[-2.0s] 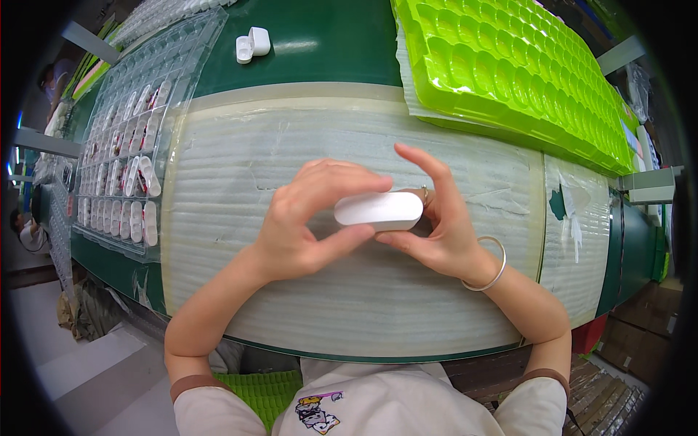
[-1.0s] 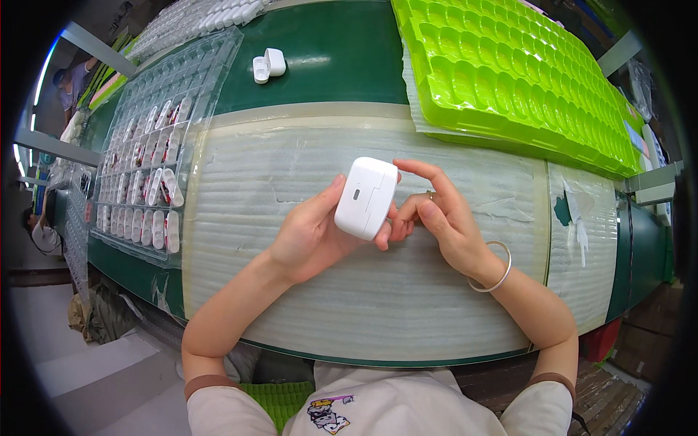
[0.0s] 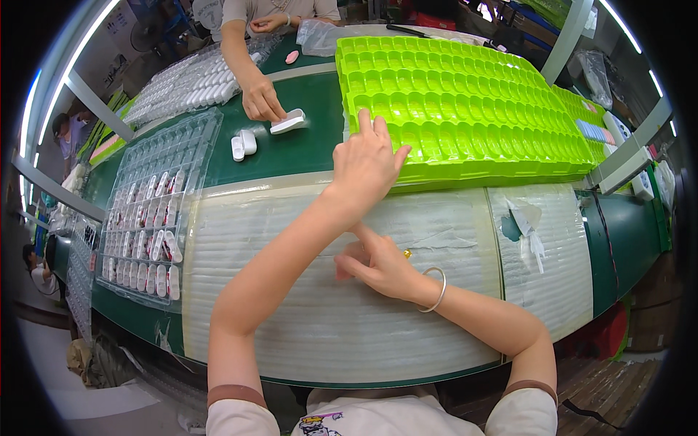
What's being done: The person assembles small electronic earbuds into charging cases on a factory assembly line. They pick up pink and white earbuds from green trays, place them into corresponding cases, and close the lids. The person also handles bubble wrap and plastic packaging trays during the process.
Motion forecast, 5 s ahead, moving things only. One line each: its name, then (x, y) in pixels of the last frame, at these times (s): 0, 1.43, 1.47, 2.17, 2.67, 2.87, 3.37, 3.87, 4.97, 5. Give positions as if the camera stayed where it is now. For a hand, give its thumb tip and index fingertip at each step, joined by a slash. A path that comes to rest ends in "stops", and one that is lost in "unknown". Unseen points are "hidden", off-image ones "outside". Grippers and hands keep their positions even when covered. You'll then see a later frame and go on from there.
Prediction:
white earbud charging case: (288, 122) (327, 300) (326, 297) (324, 268) (322, 264) (323, 266) (325, 268) (322, 265) (333, 279) (334, 281)
white inner insert with wiring: (172, 211) (172, 211) (172, 211) (193, 200) (217, 187) (301, 224) (313, 249) (325, 278) (342, 296) (345, 299)
left hand: (400, 149)/(378, 127) (321, 299)/(330, 294) (317, 295)/(328, 289) (182, 206)/(171, 206) (203, 183)/(222, 179) (283, 208)/(305, 207) (318, 265)/(314, 244) (315, 283)/(318, 273) (326, 300)/(329, 292) (328, 303)/(330, 295)
right hand: (339, 258)/(332, 229) (352, 286)/(331, 232) (352, 285)/(332, 231) (341, 270)/(345, 267) (337, 280)/(324, 250) (333, 279)/(325, 247) (332, 284)/(326, 237) (336, 290)/(332, 251) (342, 329)/(314, 238) (343, 335)/(311, 240)

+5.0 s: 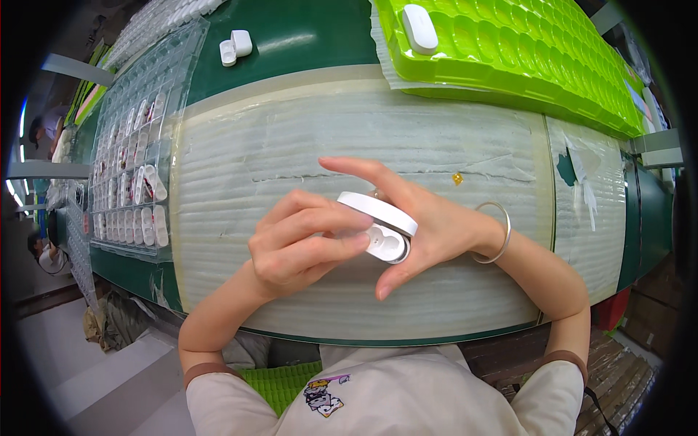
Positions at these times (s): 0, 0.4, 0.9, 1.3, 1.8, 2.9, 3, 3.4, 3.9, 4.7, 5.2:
white earbud charging case: (378, 225) (380, 236) (386, 228) (383, 228) (389, 220) (401, 228) (406, 232) (408, 221) (405, 233) (380, 188) (366, 207)
white inner insert with wiring: (381, 242) (385, 256) (389, 248) (387, 252) (392, 240) (368, 230) (376, 230) hidden hidden (368, 198) (372, 203)
left hand: (353, 243)/(359, 235) (354, 253)/(366, 244) (349, 248)/(372, 239) (358, 250)/(370, 242) (364, 233)/(375, 228) (404, 246)/(360, 252) (409, 248)/(369, 257) (405, 242)/(371, 242) (414, 253)/(375, 255) (352, 204)/(333, 180) (355, 217)/(341, 174)
right hand: (377, 292)/(332, 154) (369, 310)/(333, 164) (384, 320)/(338, 180) (369, 312)/(336, 162) (385, 317)/(348, 148) (447, 179)/(401, 212) (440, 172)/(408, 217) (437, 161)/(408, 205) (419, 166)/(407, 216) (369, 226)/(376, 147) (367, 246)/(364, 162)

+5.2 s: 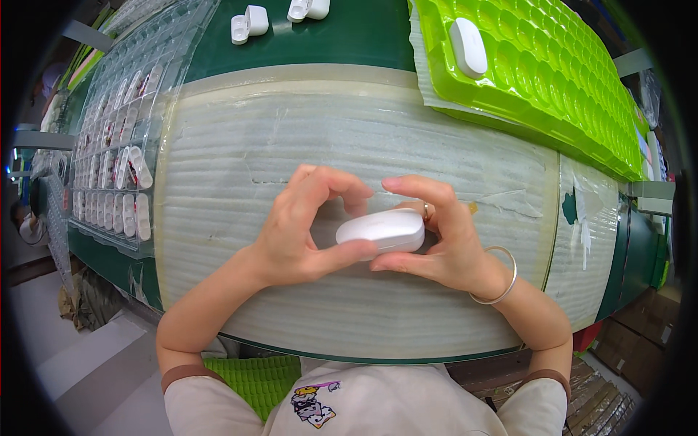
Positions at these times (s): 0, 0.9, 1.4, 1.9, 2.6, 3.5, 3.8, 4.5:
white earbud charging case: (381, 231) (395, 238) (391, 251) (382, 238) (393, 233) (385, 220) (386, 225) (381, 214)
white inner insert with wiring: (395, 231) (399, 242) (398, 261) (387, 246) (398, 237) (384, 235) (384, 238) (387, 229)
left hand: (366, 240)/(357, 191) (359, 295)/(352, 254) (299, 277)/(279, 246) (354, 294)/(347, 280) (361, 298)/(360, 247) (371, 258)/(360, 151) (369, 253)/(369, 156) (357, 273)/(365, 286)
right hand: (374, 269)/(388, 185) (391, 287)/(382, 200) (390, 304)/(391, 225) (383, 279)/(378, 204) (383, 280)/(382, 189) (388, 260)/(406, 175) (387, 259)/(408, 179) (384, 260)/(387, 174)

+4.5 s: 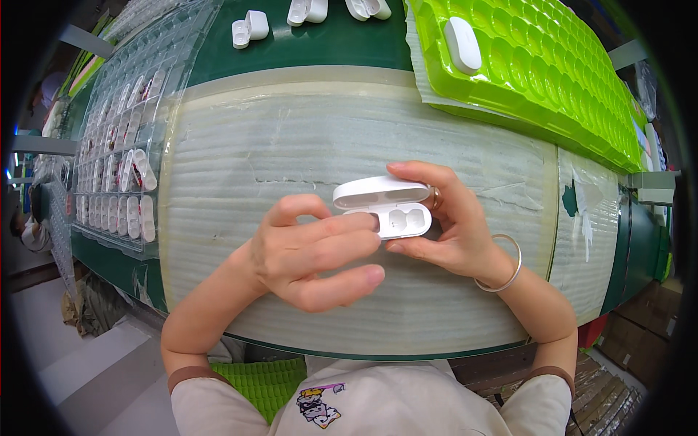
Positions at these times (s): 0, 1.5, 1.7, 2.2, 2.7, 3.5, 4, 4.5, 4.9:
white earbud charging case: (384, 208) (368, 256) (371, 257) (392, 205) (391, 212) (386, 198) (383, 169) (451, 91) (488, 51)
white inner insert with wiring: (390, 222) (373, 266) (376, 268) (395, 218) (393, 224) hidden hidden hidden hidden
left hand: (362, 266)/(371, 276) (271, 239)/(253, 127) (273, 215)/(281, 125) (363, 312)/(385, 251) (330, 308)/(333, 250) (372, 246)/(374, 166) (343, 159)/(380, 161) (500, 55)/(488, 26) outside
right hand: (389, 254)/(389, 169) (380, 277)/(375, 230) (383, 279)/(380, 233) (398, 250)/(399, 170) (399, 251)/(407, 171) (398, 212)/(399, 131) (449, 151)/(390, 139) (406, 168)/(381, 143) (403, 176)/(382, 143)

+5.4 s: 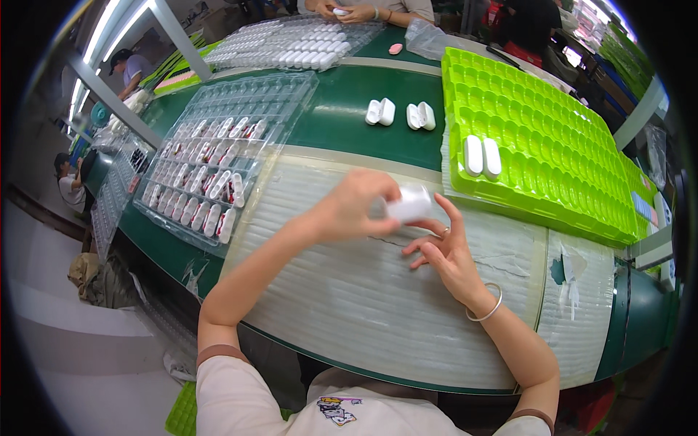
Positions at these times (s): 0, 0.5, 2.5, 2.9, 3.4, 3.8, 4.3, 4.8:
white earbud charging case: (408, 205) (407, 243) (413, 254) (423, 279) (420, 286) (416, 289) (418, 289) (426, 276)
white inner insert with wiring: (258, 130) hidden (412, 262) (407, 289) (398, 299) (400, 300) (405, 304) (418, 293)
left hand: (393, 223)/(392, 203) (258, 126)/(249, 122) (391, 266)/(402, 258) (394, 290)/(402, 281) (385, 293)/(396, 289) (387, 295)/(397, 292) (383, 300)/(399, 291) (404, 292)/(412, 283)
right hand: (423, 240)/(427, 204) (407, 262)/(404, 241) (395, 291)/(406, 232) (394, 333)/(395, 233) (389, 333)/(394, 238) (386, 335)/(388, 244) (388, 340)/(389, 246) (412, 344)/(397, 231)

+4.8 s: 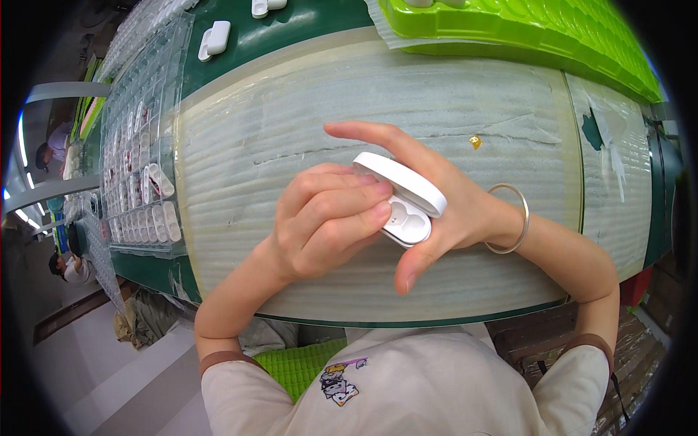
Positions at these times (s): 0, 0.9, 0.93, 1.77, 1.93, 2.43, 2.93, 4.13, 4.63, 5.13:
white earbud charging case: (400, 199) (395, 184) (398, 185) (417, 205) (417, 201) (415, 214) (417, 210) (371, 165) (368, 159) (361, 162)
white inner insert with wiring: (402, 220) (385, 167) (387, 167) hidden hidden hidden hidden (374, 181) (376, 176) (363, 175)
left hand: (385, 218)/(387, 208) (388, 203)/(362, 190) (395, 206)/(367, 196) (424, 227)/(388, 231) (420, 220)/(387, 225) (425, 235)/(390, 232) (425, 228)/(399, 196) (341, 171)/(319, 158) (370, 202)/(359, 199) (341, 243)/(322, 220)
right hand: (411, 312)/(336, 133) (410, 139)/(407, 152) (412, 131)/(409, 155) (416, 126)/(420, 187) (420, 126)/(419, 180) (406, 183)/(418, 195) (415, 177)/(425, 197) (384, 185)/(393, 143) (379, 188)/(396, 130) (373, 191)/(389, 131)

